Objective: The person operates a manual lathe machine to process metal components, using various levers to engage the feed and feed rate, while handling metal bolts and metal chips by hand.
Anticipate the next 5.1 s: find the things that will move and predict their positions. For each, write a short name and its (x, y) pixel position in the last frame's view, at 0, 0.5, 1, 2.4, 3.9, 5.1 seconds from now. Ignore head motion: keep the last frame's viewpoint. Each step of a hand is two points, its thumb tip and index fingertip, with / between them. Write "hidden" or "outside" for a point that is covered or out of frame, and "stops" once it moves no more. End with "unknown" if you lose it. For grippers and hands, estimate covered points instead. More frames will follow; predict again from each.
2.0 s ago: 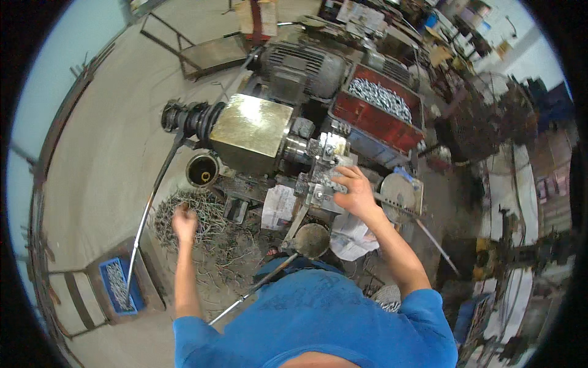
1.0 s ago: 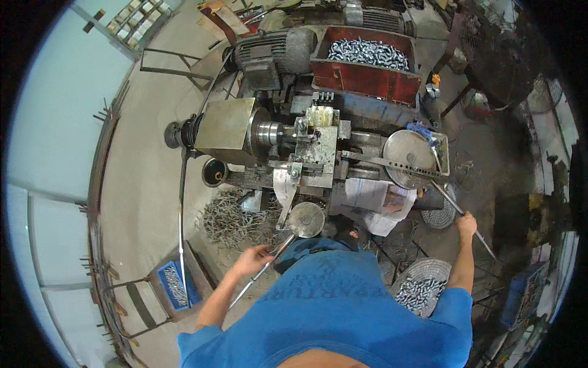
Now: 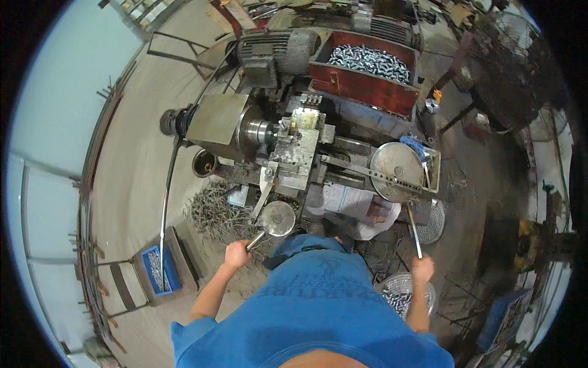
long curved clamping lever: (165, 202) (165, 202) (165, 202) (182, 189) (175, 172) (166, 202)
feed lever with large disc: (416, 239) (453, 226) (453, 235) stops
small metal workpiece: hidden hidden hidden hidden (381, 292) (292, 208)
left hand: (249, 251)/(249, 247) (252, 250)/(253, 242) (231, 197)/(225, 194) (190, 220)/(185, 226) (182, 202)/(182, 203) (284, 203)/(288, 212)
right hand: (416, 258)/(421, 259) (449, 229)/(466, 217) (410, 265)/(423, 255) (282, 141)/(284, 136) (371, 303)/(377, 296) (297, 236)/(287, 216)

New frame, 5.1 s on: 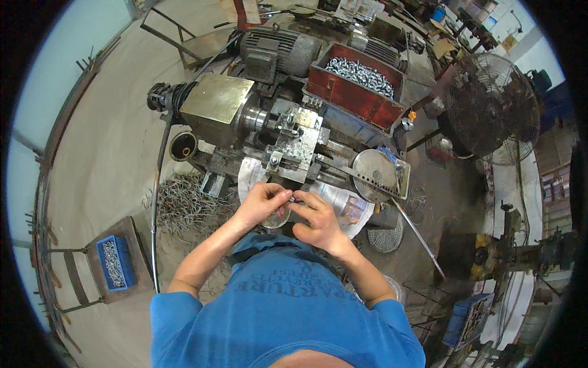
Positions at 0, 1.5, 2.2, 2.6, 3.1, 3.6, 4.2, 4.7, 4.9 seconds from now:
long curved clamping lever: (157, 179) (155, 168) (139, 181) stops
feed lever with small disc: (233, 245) (233, 245) (233, 245) (233, 245) (233, 245) (223, 241) (222, 243) (215, 258) (215, 258)
feed lever with large disc: (419, 237) (419, 237) (419, 237) (419, 237) (415, 238) (371, 241) (391, 235) (425, 233) (425, 233)
steel lathe tool carriage: (297, 147) (297, 147) (297, 147) (297, 147) (292, 149) (285, 145) (288, 145) (298, 145) (298, 145)
small metal workpiece: (292, 198) (280, 126) hidden hidden (278, 126) stops
left hand: (289, 191)/(289, 201) (150, 210)/(147, 205) (199, 190)/(195, 188) (201, 187)/(201, 186) (216, 236)/(215, 227) (222, 246)/(226, 239) (222, 249)/(223, 244) (206, 216)/(204, 216) (203, 195)/(195, 192)
right hand: (300, 224)/(293, 204) (279, 138)/(279, 134) (310, 180)/(308, 166) (375, 223)/(380, 215) (408, 238)/(414, 234) (362, 259)/(369, 261) (391, 248)/(398, 249) (377, 244)/(391, 232) (356, 270)/(363, 263)

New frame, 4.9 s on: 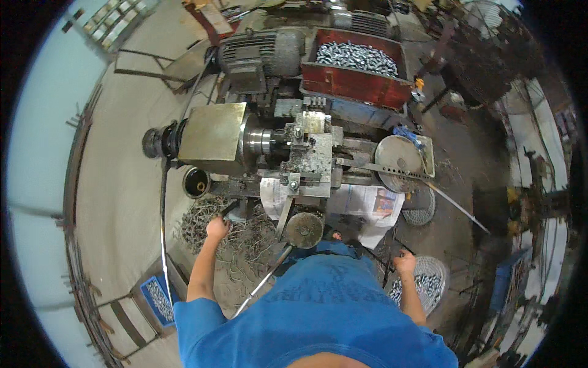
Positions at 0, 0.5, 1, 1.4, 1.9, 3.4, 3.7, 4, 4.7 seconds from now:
long curved clamping lever: (163, 230) (163, 230) (163, 230) (180, 211) (177, 213) (169, 205) (169, 207) (185, 229) (185, 229)
short black switch lever: (228, 209) (242, 206) hidden hidden hidden hidden hidden hidden hidden
small metal workpiece: (283, 143) (283, 143) (285, 139) (277, 139) (355, 70) hidden hidden hidden hidden
small metal workpiece: hidden hidden hidden hidden hidden hidden (409, 274) (383, 233) (328, 233)
left hand: (230, 222)/(222, 221) (239, 216)/(234, 213) (203, 206)/(201, 203) (198, 242)/(191, 248) (189, 243)/(184, 247) (182, 243)/(178, 243) (182, 242)/(177, 242) (250, 222)/(246, 212) (328, 236)/(324, 242)
right hand: (398, 259)/(403, 250) (397, 263)/(400, 254) (293, 158)/(292, 149) (281, 155)/(283, 151) (337, 110)/(332, 85) (396, 288)/(399, 280) (399, 282)/(403, 274) (381, 255)/(380, 239) (344, 251)/(330, 242)

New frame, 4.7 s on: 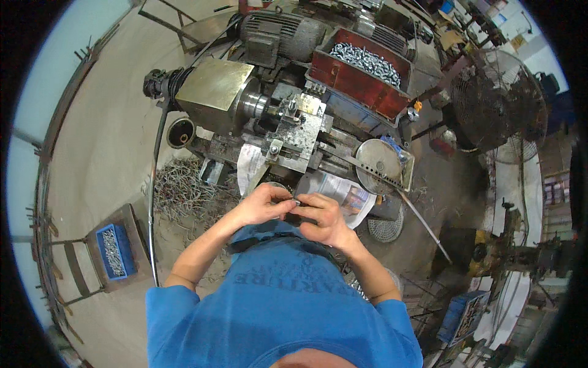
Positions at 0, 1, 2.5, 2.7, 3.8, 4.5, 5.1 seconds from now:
long curved clamping lever: (153, 175) (156, 175) (137, 162) stops
feed lever with small disc: (213, 248) (213, 248) (213, 248) (213, 248) (223, 229) (214, 243) (226, 237)
feed lever with large disc: (424, 225) (424, 225) (424, 225) (424, 225) (370, 228) (421, 223) (422, 226)
small metal workpiece: (296, 201) (276, 109) (277, 115) stops
left hand: (295, 204)/(289, 211) (153, 208)/(147, 199) (205, 178)/(205, 174) (199, 176)/(199, 173) (219, 236)/(223, 229) (226, 235)/(226, 231) (205, 174)/(199, 172)
right hand: (306, 225)/(295, 211) (280, 123)/(276, 116) (348, 214)/(347, 198) (380, 222)/(384, 208) (359, 251)/(364, 251) (406, 219)/(423, 210) (347, 280)/(353, 276)

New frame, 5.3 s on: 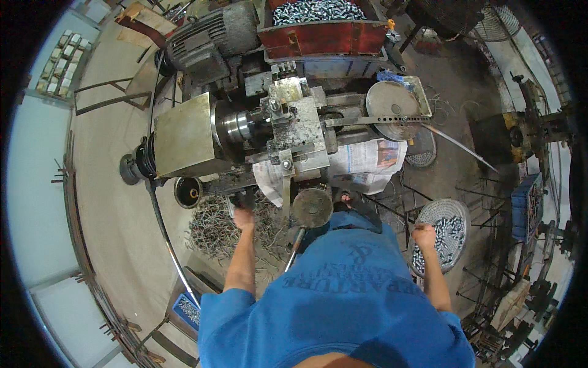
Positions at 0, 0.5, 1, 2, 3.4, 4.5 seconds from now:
long curved clamping lever: (164, 235) (164, 235) (184, 232) (177, 231) (191, 229) (188, 267)
small metal workpiece: hidden hidden hidden hidden (422, 200) (291, 157)
left hand: (244, 204)/(238, 208) (239, 211)/(232, 211) (205, 256)/(203, 265) (204, 264)/(199, 267) (214, 248)/(203, 238) (265, 220)/(262, 213)
right hand: (416, 231)/(417, 225) (329, 141)/(321, 123) (267, 133)/(266, 128) (406, 189)/(406, 174) (418, 213)/(420, 205) (311, 180)/(297, 168)

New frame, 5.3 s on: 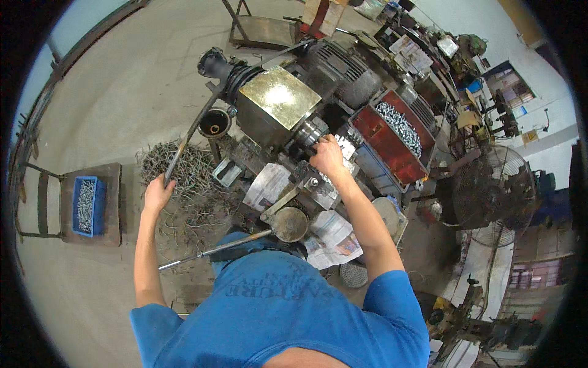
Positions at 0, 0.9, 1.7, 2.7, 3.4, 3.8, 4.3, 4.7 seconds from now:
long curved clamping lever: (182, 147) (160, 131) stops
feed lever with small disc: (216, 250) (216, 250) (216, 250) (240, 239) (243, 244) stops
feed lever with large disc: (399, 283) (399, 283) (399, 283) (358, 274) (402, 280) stops
left hand: (173, 183)/(165, 184) (179, 156)/(174, 149) (208, 189)/(206, 184) (220, 239)/(225, 236) (216, 210)/(214, 207) (217, 171)/(210, 165) (221, 178)/(216, 173) (211, 150)/(210, 143)
right hand: (316, 157)/(318, 151) (328, 183)/(329, 165) (388, 285)/(399, 276) (337, 297)/(339, 299) (362, 280)/(379, 275) (325, 304)/(330, 300) (344, 294)/(348, 289) (320, 167)/(322, 155)

